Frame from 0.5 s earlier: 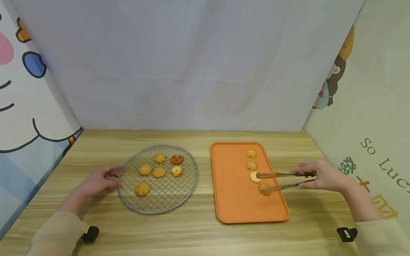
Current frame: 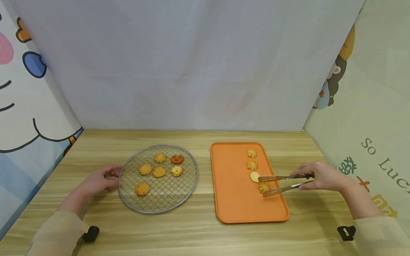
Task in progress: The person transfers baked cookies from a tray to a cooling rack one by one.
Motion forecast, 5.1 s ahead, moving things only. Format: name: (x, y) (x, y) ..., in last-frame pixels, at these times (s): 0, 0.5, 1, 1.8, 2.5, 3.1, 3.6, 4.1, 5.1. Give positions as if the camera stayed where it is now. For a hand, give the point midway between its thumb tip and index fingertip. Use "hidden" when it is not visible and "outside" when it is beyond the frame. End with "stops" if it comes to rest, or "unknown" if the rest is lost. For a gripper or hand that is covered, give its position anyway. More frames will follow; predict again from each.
metal tongs: (287, 183) (286, 182) (285, 180) (283, 181) (279, 177) (272, 168) (256, 156) (237, 147) (200, 149)
ridged golden cookie: (265, 188) (265, 188) (261, 188) (261, 188) (256, 184) (247, 174) (231, 164) (213, 154) (177, 155)
right hand: (286, 180) (286, 179) (284, 177) (283, 177) (280, 174) (273, 165) (260, 153) (243, 146) (207, 147)

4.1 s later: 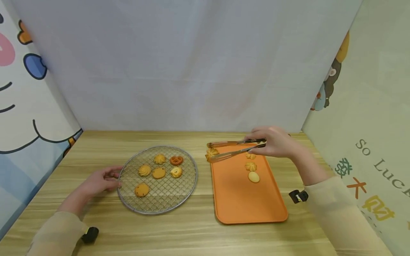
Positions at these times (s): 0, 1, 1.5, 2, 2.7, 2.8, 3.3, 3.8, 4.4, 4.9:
metal tongs: (236, 148) (199, 150) (182, 168) (174, 177) (178, 178) (178, 178) (181, 175) (193, 165) (217, 151) (237, 150)
ridged golden cookie: (212, 154) (176, 156) (161, 176) (156, 185) (159, 189) stops
right hand: (241, 147) (206, 148) (190, 163) (184, 171) (185, 172) (185, 173) (190, 169) (201, 161) (222, 150) (239, 150)

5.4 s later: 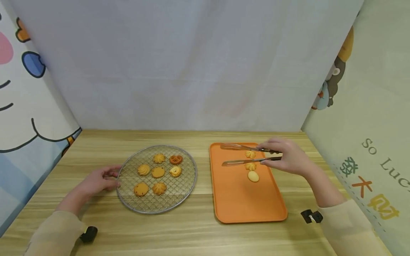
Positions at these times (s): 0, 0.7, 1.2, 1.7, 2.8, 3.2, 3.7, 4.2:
metal tongs: (252, 155) (267, 170) (273, 176) (273, 176) (273, 175) (272, 175) (268, 172) (263, 167)
pale round cookie: (254, 176) (254, 176) (254, 176) (254, 176) (253, 177) (251, 178) (247, 175) (242, 168)
right hand: (254, 155) (268, 169) (271, 174) (272, 174) (274, 174) (272, 174) (268, 171) (264, 166)

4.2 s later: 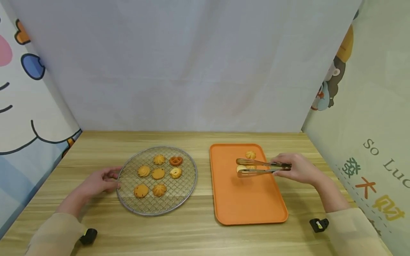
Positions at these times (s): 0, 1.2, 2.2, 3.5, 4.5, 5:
metal tongs: (264, 168) (235, 149) (198, 163) (189, 180) (197, 174) (214, 162)
pale round cookie: (242, 169) (211, 152) (179, 168) (175, 190) stops
right hand: (265, 166) (240, 149) (206, 161) (197, 175) (206, 169) (220, 160)

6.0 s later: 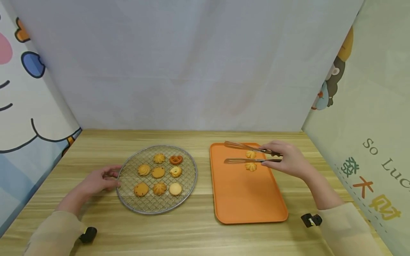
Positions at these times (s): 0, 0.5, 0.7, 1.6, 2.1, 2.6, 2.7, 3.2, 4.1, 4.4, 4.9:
metal tongs: (253, 154) (266, 158) (268, 161) (270, 165) (270, 165) (270, 165) (270, 164) (266, 160) (244, 149) (231, 148) (216, 155)
small golden swirl cookie: (251, 166) (251, 166) (251, 166) (251, 166) (250, 166) (250, 166) (250, 165) (246, 160) (220, 150) (208, 150) (194, 157)
right hand: (255, 156) (265, 160) (268, 162) (271, 166) (270, 166) (269, 166) (269, 166) (266, 161) (246, 150) (236, 149) (220, 155)

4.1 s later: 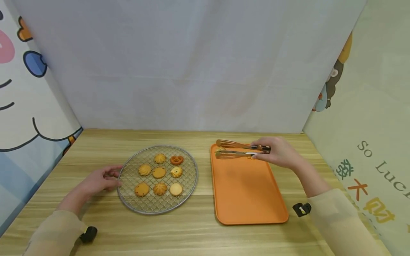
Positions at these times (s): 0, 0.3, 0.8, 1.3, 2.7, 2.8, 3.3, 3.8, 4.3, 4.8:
metal tongs: (243, 150) (232, 149) (216, 156) (206, 167) (203, 170) (204, 169) (211, 162) (224, 153) (241, 147) (254, 148)
small golden swirl cookie: (221, 151) (209, 151) (195, 158) (187, 171) (187, 180) stops
right hand: (246, 151) (236, 150) (221, 156) (212, 164) (209, 167) (210, 166) (217, 161) (228, 154) (243, 149) (256, 149)

